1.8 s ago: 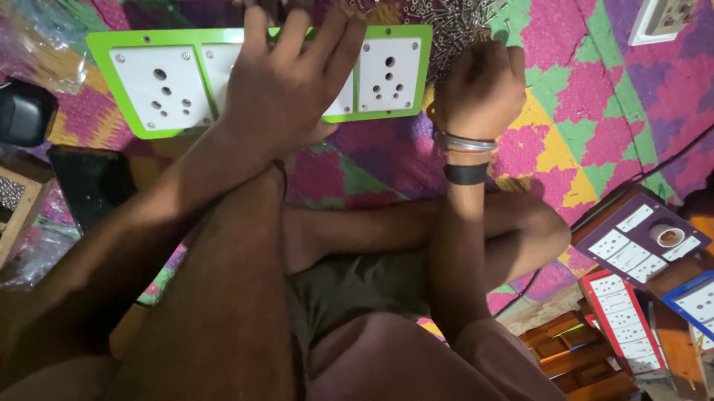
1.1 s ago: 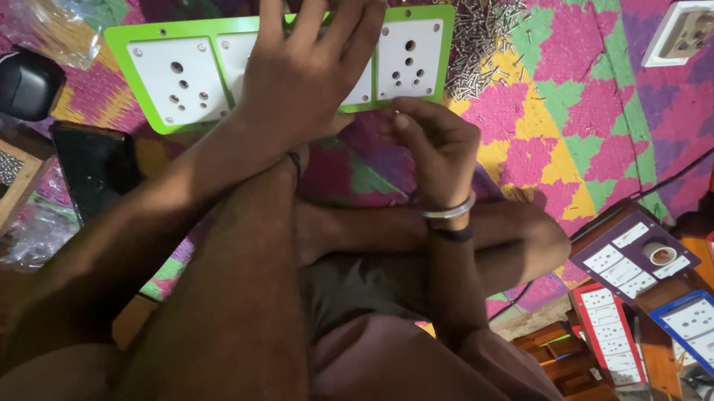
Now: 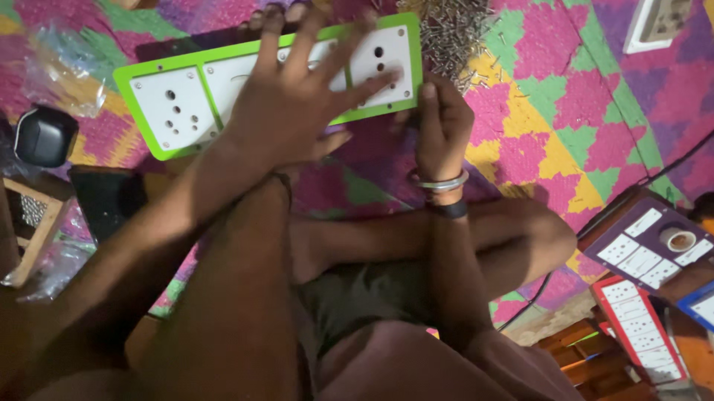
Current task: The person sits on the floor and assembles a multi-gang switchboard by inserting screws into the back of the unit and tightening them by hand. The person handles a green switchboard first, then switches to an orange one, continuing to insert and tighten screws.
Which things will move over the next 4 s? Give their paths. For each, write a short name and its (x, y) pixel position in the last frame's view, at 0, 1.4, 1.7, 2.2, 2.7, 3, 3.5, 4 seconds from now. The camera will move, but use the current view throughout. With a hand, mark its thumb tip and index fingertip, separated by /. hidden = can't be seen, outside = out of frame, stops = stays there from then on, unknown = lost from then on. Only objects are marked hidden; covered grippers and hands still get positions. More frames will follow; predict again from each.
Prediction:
green switchboard panel: (273, 85) (235, 148) (208, 148) (215, 148) (237, 137) (243, 140) (247, 144) (252, 144)
left hand: (344, 131)/(390, 62) (300, 151)/(339, 36) (238, 124)/(310, 50) (216, 115)/(303, 56) (236, 113)/(315, 62) (244, 110)/(323, 63) (238, 100)/(317, 52) (236, 106)/(316, 60)
right hand: (428, 88)/(411, 76) (466, 73)/(475, 53) (428, 53)/(436, 37) (408, 64)/(415, 56) (390, 73)/(387, 68) (367, 66)/(362, 63) (363, 77)/(367, 64) (364, 77)/(375, 66)

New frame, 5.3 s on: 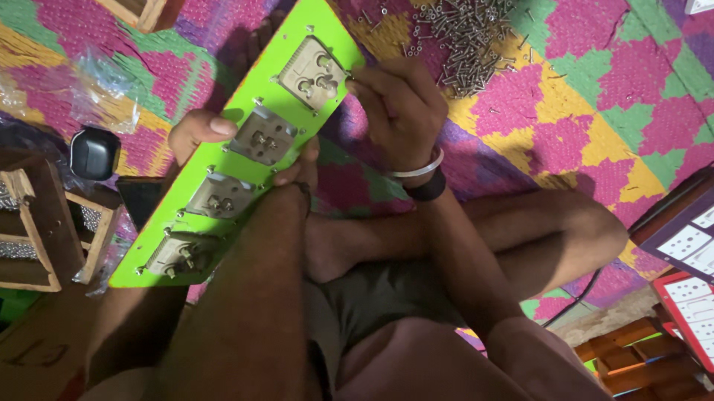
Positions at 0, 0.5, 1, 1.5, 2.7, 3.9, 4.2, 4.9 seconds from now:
green switchboard panel: (244, 159) (241, 167) (247, 159) (243, 157) (241, 158) (264, 170) stops
left hand: (217, 129)/(304, 65) (221, 128)/(309, 65) (223, 132)/(312, 73) (213, 121)/(304, 101) (222, 127)/(306, 118) (234, 142)/(308, 112) (240, 147)/(308, 110) (242, 152)/(305, 107)
right hand: (354, 83)/(364, 71) (341, 87)/(355, 76) (348, 80)/(359, 69) (342, 123)/(343, 81) (415, 51)/(421, 42) (386, 67)/(389, 60) (381, 78)/(387, 65) (394, 62)/(415, 53)

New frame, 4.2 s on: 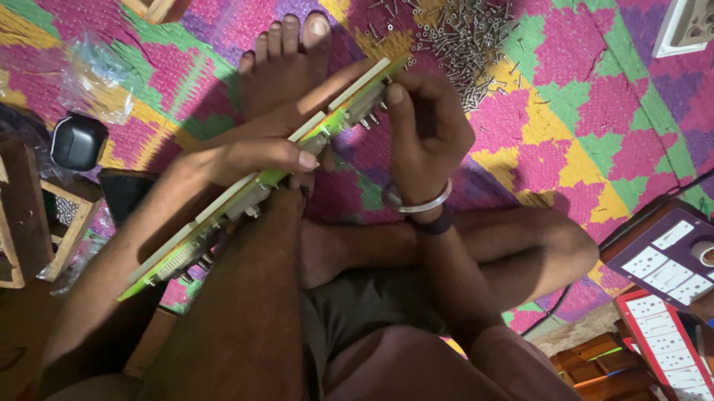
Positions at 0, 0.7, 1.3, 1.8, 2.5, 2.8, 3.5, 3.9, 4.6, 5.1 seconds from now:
green switchboard panel: (270, 175) (270, 176) (272, 176) (268, 157) (273, 158) (273, 167) (265, 146) (262, 144) (257, 146) (271, 133)
left hand: (252, 148)/(319, 115) (255, 153)/(316, 112) (253, 160)/(310, 114) (270, 150)/(328, 89) (275, 150)/(321, 83) (294, 168)/(335, 91) (259, 121)/(302, 57) (243, 115)/(308, 54) (236, 127)/(310, 60) (239, 107)/(303, 34)
right hand: (396, 91)/(403, 79) (411, 77)/(431, 70) (420, 75)/(429, 56) (402, 70)/(401, 65) (376, 97)/(396, 79) (354, 102)/(366, 89) (457, 78)/(453, 90) (406, 86)/(398, 64) (390, 83)/(387, 61) (430, 59)/(436, 48)

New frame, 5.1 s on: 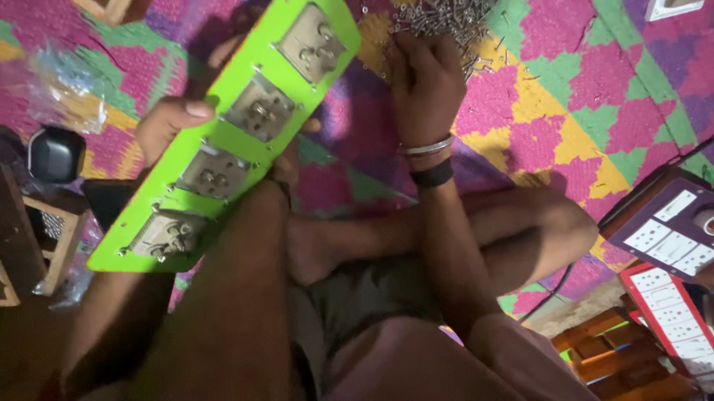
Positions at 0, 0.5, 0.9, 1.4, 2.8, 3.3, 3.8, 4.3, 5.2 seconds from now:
green switchboard panel: (234, 136) (223, 134) (214, 138) (218, 134) (239, 129) (229, 129) (222, 142) (231, 148) (247, 158)
left hand: (194, 112)/(259, 33) (185, 110)/(250, 51) (178, 113)/(215, 58) (187, 106)/(220, 63) (202, 94)/(283, 76) (190, 98)/(266, 45) (208, 110)/(250, 42) (248, 126)/(281, 55) (271, 141)/(299, 68)
right hand: (397, 49)/(401, 37) (394, 53)/(401, 51) (393, 59)/(394, 58) (361, 73)/(364, 70) (331, 125)/(317, 98) (327, 132)/(320, 96) (379, 46)/(382, 37) (347, 76)/(352, 59) (323, 85)/(330, 77)

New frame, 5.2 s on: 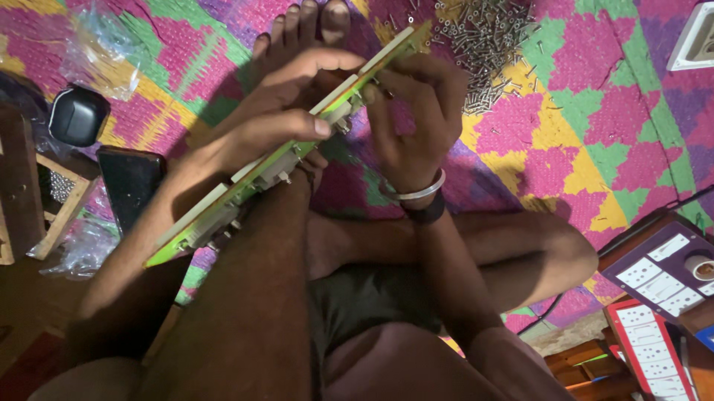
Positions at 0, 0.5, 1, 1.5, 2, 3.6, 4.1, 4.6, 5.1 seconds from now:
green switchboard panel: (290, 147) (291, 149) (291, 155) (216, 80) outside hidden hidden hidden hidden
orange faceplate with four cutouts: hidden hidden hidden hidden hidden outside outside outside (663, 240)
wooden box with orange sides: hidden hidden hidden hidden hidden outside outside outside (512, 164)
left hand: (321, 133)/(356, 65) (325, 140)/(363, 71) (322, 140)/(360, 75) (270, 46)/outside outside (307, 147)/(292, 101) (271, 94)/(257, 64) (318, 126)/(314, 107) (350, 171)/(361, 102)
right hand: (377, 85)/(388, 78) (394, 72)/(441, 42) (399, 74)/(446, 46) (483, 101)/(474, 95) (435, 102)/(436, 97) unknown

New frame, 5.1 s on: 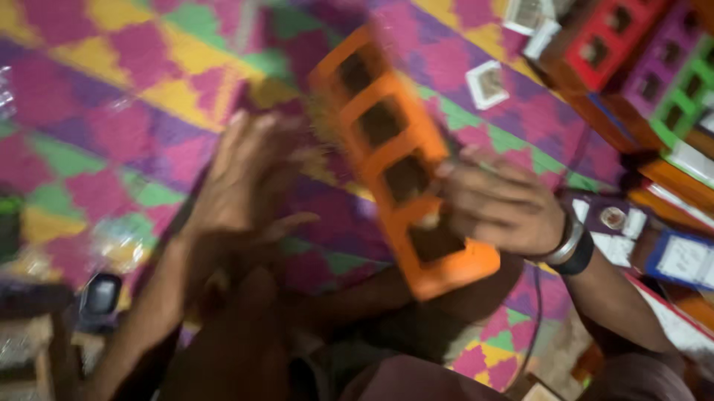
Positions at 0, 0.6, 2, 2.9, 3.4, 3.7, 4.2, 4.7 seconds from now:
orange faceplate with four cutouts: (398, 159) (129, 155) (317, 155) (305, 148) (314, 132) (319, 131) (312, 133) (309, 144)
wooden box with orange sides: (385, 167) (172, 160) (155, 148) stops
white socket module: (488, 85) (488, 85) (474, 85) (278, 181) (273, 168) (273, 164) (258, 175) (254, 183)
left hand: (301, 216)/(290, 168) (195, 246)/(112, 173) (218, 184)/(255, 168) (288, 189)/(249, 162) (272, 171)/(273, 150) (260, 161)/(272, 140) (269, 173)/(264, 153) (251, 180)/(254, 161)
right hand: (452, 202)/(447, 209) (203, 230)/(174, 175) (457, 89)/(493, 66) (291, 189)/(302, 172) (284, 186)/(283, 155) (290, 191)/(282, 162) (324, 184)/(321, 169) (389, 154)/(398, 152)

